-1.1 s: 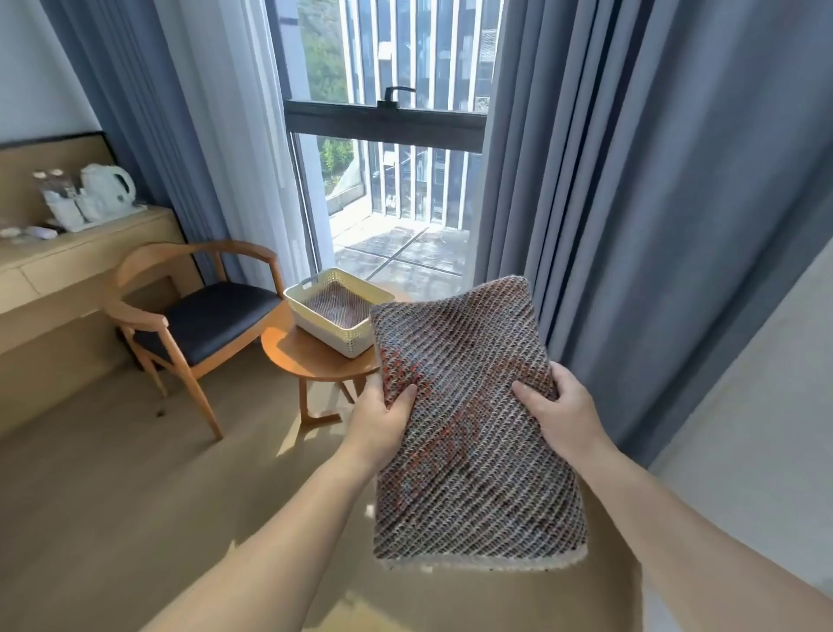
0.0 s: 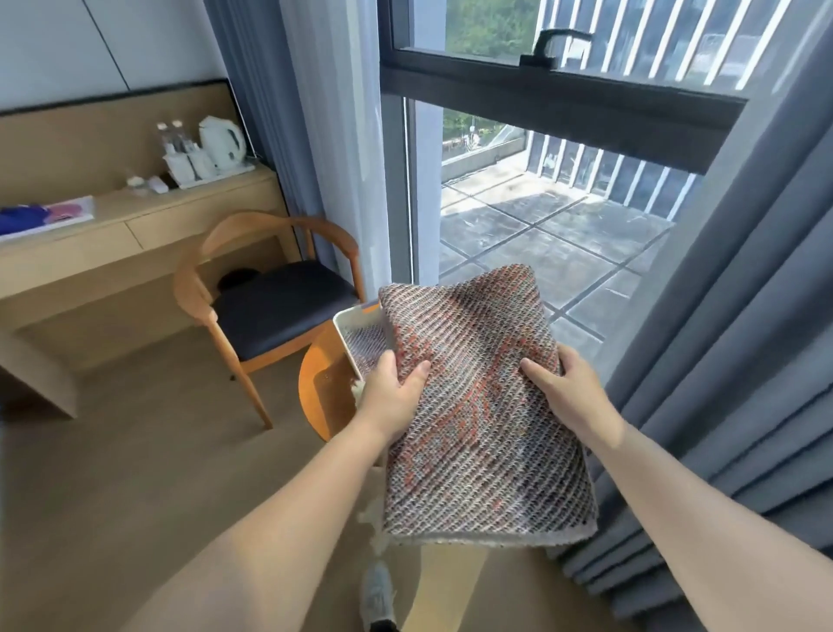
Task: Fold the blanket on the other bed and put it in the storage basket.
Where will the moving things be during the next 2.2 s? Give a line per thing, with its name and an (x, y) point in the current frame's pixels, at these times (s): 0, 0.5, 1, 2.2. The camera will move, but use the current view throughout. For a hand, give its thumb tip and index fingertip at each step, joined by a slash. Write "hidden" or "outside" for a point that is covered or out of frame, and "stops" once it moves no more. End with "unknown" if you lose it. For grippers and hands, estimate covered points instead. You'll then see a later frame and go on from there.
folded multicolored knitted blanket: (479, 408) (436, 259) (408, 303) (401, 358)
left hand: (429, 362)/(417, 362) (399, 234)/(394, 236) (377, 290)/(367, 299) (376, 337)/(359, 328)
right hand: (522, 362)/(526, 353) (466, 232)/(472, 229) (424, 273)/(427, 267) (395, 322)/(399, 307)

